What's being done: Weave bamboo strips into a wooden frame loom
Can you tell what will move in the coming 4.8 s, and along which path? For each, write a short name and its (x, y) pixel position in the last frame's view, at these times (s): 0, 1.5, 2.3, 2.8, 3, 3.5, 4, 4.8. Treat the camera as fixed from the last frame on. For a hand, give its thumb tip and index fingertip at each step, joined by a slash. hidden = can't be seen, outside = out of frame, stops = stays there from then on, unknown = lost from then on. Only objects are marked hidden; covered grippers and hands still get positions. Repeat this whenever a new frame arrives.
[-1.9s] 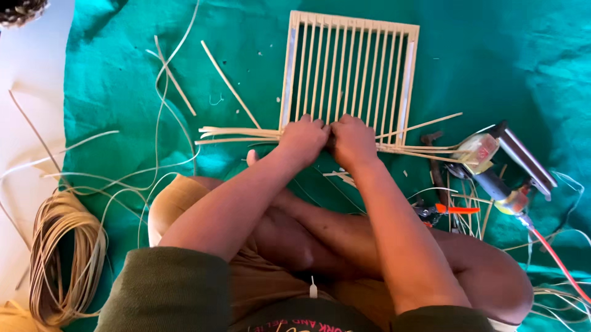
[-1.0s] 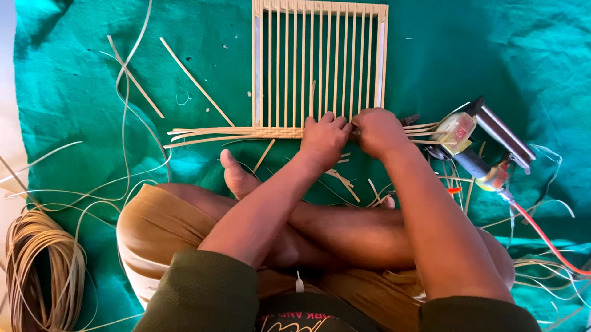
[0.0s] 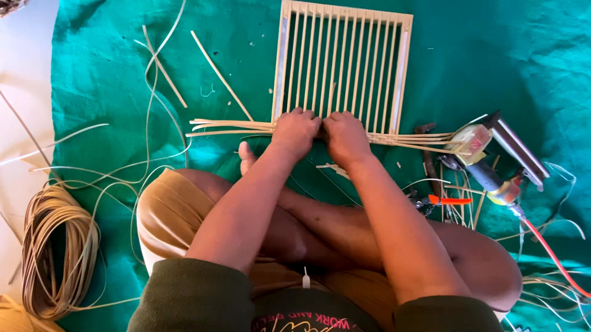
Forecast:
wooden frame loom with slats: (342, 72) (339, 85) (339, 83) (339, 82) (337, 83) (342, 86) (341, 80) (338, 82)
left hand: (315, 126)/(315, 124) (330, 142)/(332, 137) (329, 142)/(329, 135) (329, 144)/(330, 136) (348, 152)/(354, 142) (350, 164)/(363, 149) (321, 158)/(320, 143) (303, 150)/(292, 142)
right hand: (320, 132)/(325, 130) (351, 152)/(352, 145) (397, 149)/(403, 152) (421, 153)/(427, 158) (404, 152)/(405, 155) (387, 149)/(390, 148) (357, 171)/(362, 159) (358, 165)/(361, 144)

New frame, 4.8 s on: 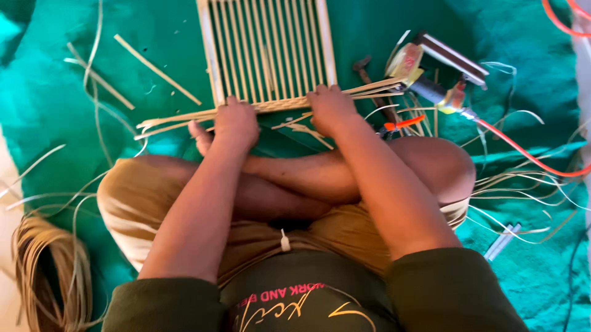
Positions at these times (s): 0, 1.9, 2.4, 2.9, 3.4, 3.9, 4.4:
wooden frame loom with slats: (270, 44) (272, 71) (271, 59) (241, 48) (219, 56) stops
pneumatic staple gun: (434, 76) (434, 76) (434, 76) (434, 76) (428, 63) (437, 75) (412, 45)
right hand: (313, 117)/(311, 98) (263, 108)/(262, 97) (265, 112)/(260, 108) (239, 109)/(234, 102) (385, 87)/(395, 85) (421, 102)/(434, 95) (401, 74)/(402, 65)

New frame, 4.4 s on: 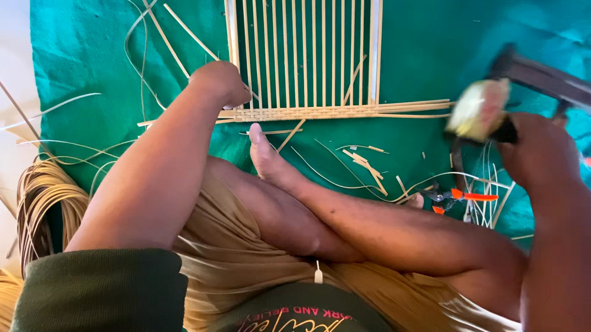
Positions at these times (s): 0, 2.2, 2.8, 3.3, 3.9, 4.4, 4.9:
wooden frame loom with slats: (304, 41) (314, 35) (318, 31) (321, 37) (324, 41) (327, 46) (327, 46)
pneumatic staple gun: (522, 109) hidden hidden hidden (522, 195) (491, 159) (486, 170)
left hand: (247, 94)/(230, 95) (252, 89)/(237, 82) (251, 85)/(239, 80) (252, 89)/(242, 83) (262, 94)/(244, 88) (209, 67)/(216, 67) (155, 58)/(137, 63)

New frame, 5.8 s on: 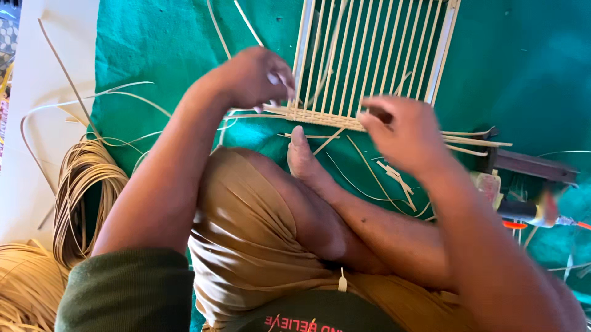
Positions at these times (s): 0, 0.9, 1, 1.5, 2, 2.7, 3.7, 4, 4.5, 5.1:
long flat bamboo strip: (277, 97) (270, 48) (255, 53) (168, 65) (142, 76) (113, 70) (151, 76) (162, 69) (193, 72) (205, 74)
left hand: (289, 93)/(292, 94) (304, 65)/(287, 50) (303, 70)/(277, 86) (308, 82)/(288, 90) (285, 88)/(287, 91) (259, 88)/(264, 95) (269, 97)/(269, 101) (239, 100)/(243, 98) (247, 98)/(251, 99) (252, 98)/(255, 99)
right hand: (364, 119)/(361, 103) (301, 85)/(311, 98) (310, 77)/(312, 80) (325, 78)/(325, 88) (316, 82)/(321, 89) (297, 77)/(301, 87) (317, 92)/(321, 107) (323, 93)/(335, 104) (344, 92)/(354, 105) (361, 94)/(367, 103)

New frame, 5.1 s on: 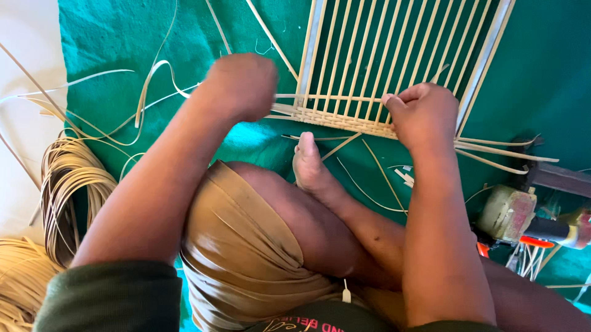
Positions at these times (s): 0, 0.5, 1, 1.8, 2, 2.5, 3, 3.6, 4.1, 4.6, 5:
long flat bamboo strip: (189, 96) (206, 91) (279, 96) (292, 95) (302, 93) (297, 94) (317, 97) (350, 97) (366, 101) (366, 105) (383, 105)
left hand: (253, 95)/(257, 95) (263, 94)/(270, 98) (258, 95)/(270, 99) (279, 90)/(276, 96) (291, 88)/(286, 93) (283, 91)/(270, 99) (310, 109)/(283, 109) (306, 112)/(278, 106) (281, 97)/(277, 98) (287, 73)/(279, 98) (313, 120)/(300, 87)
right hand: (385, 94)/(391, 105) (404, 97)/(399, 105) (416, 97)/(412, 111) (443, 102)/(438, 119) (452, 105)/(456, 116) (460, 105)/(458, 116) (460, 108)/(470, 128) (524, 135)/(544, 152) (540, 141)/(551, 158) (500, 121)/(514, 109) (473, 122)/(474, 123)

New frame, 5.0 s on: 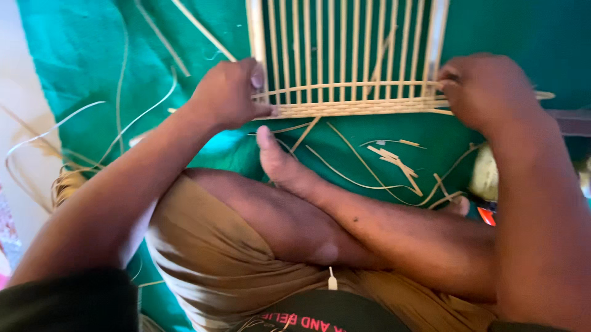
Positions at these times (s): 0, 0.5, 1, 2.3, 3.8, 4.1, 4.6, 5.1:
long flat bamboo strip: (344, 85) (345, 86) (316, 92) (338, 106) (210, 145) stops
long thin bamboo strip: (118, 101) (118, 101) (118, 101) (118, 101) (132, 98) (99, 166) (90, 146) (111, 179)
left hand: (274, 114)/(253, 84) (271, 114)/(254, 93) (314, 97)/(296, 100) (365, 105)/(372, 92) (146, 95)/(138, 89) (189, 82)/(196, 86) (244, 89)/(251, 89) (251, 77)/(257, 80)
right hand: (442, 82)/(446, 83) (442, 88)/(446, 75) (340, 115)/(328, 86) (391, 114)/(397, 101) (297, 125)/(286, 97) (251, 105)/(246, 71) (271, 88)/(281, 99) (270, 73)/(254, 71)

